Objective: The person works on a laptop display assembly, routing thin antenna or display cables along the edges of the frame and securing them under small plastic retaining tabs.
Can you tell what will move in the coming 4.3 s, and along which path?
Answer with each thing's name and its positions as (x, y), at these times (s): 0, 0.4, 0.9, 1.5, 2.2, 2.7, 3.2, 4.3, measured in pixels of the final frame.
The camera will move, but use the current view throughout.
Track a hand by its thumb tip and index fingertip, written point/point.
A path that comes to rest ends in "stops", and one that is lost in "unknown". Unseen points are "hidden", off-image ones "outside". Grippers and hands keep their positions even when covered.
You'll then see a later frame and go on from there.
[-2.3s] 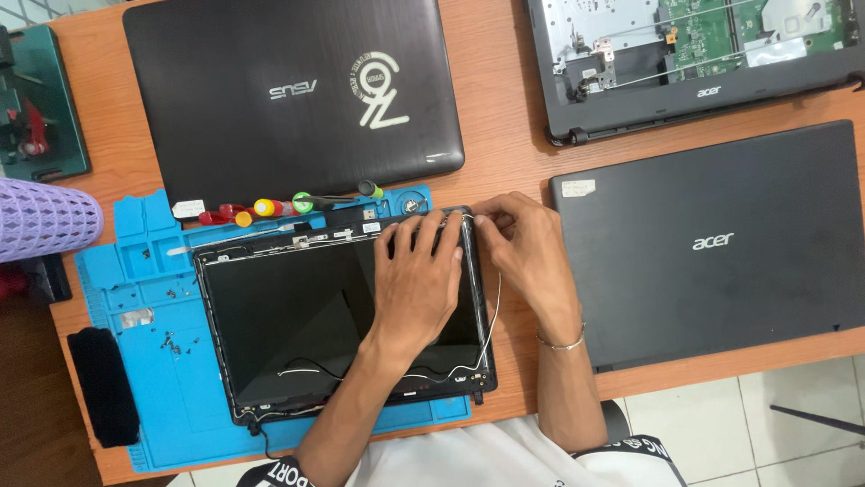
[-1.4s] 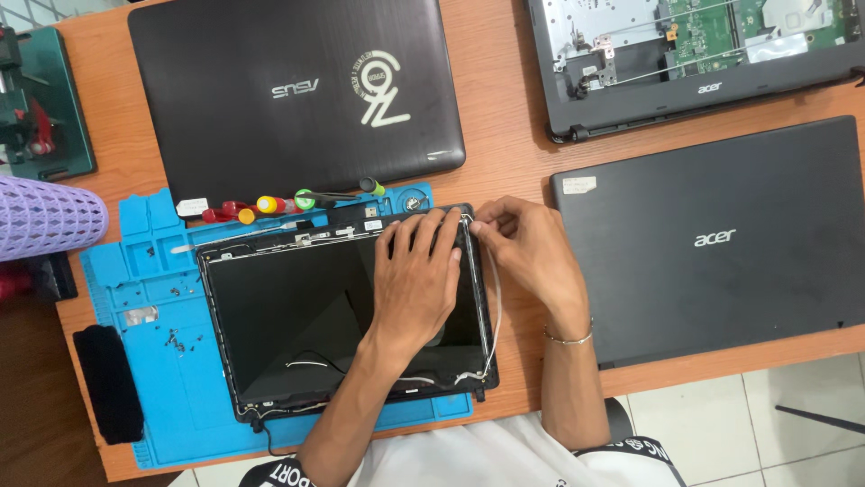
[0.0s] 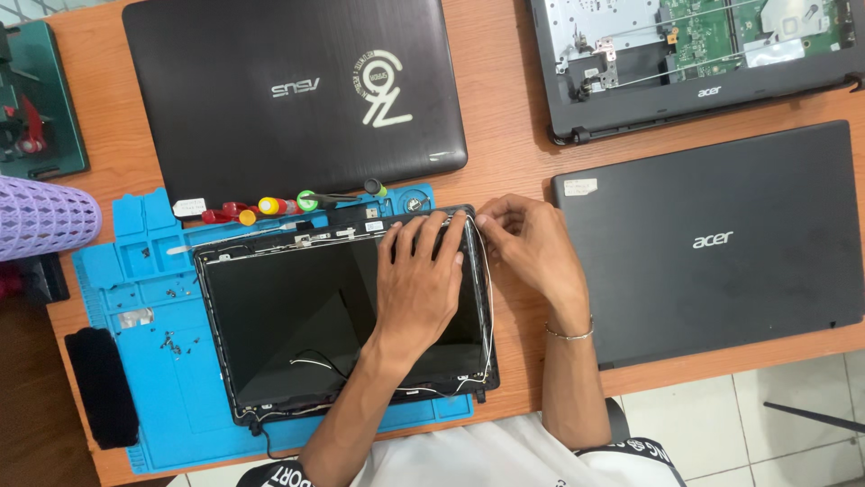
right hand: (479, 217)/(478, 221) (481, 218)/(482, 224) (479, 214)/(487, 226) (475, 211)/(480, 220) (478, 241)/(477, 217) (471, 247)/(471, 220) (465, 245)/(463, 215) (464, 229)/(470, 220)

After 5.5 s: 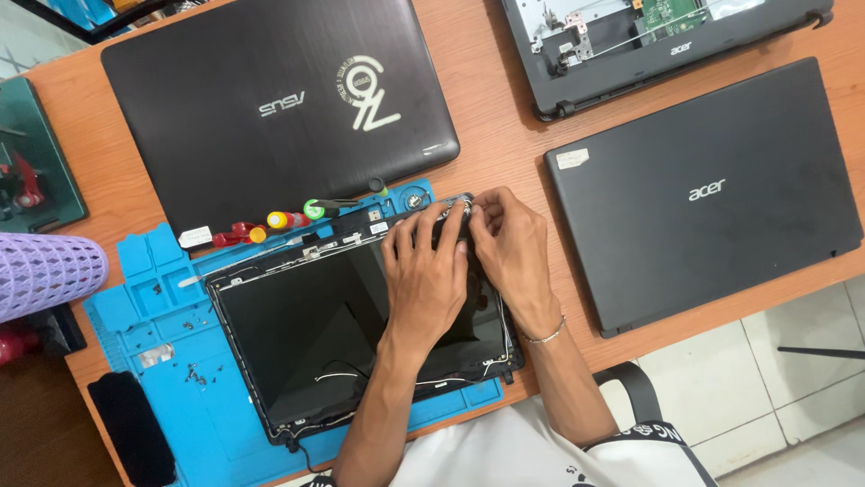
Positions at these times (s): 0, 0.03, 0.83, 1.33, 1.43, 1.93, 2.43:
left hand: (463, 247)/(461, 203) (463, 247)/(461, 203) (455, 238)/(463, 203) (453, 238)/(464, 204) (451, 239)/(463, 203) (449, 238)/(461, 201) (438, 240)/(439, 208)

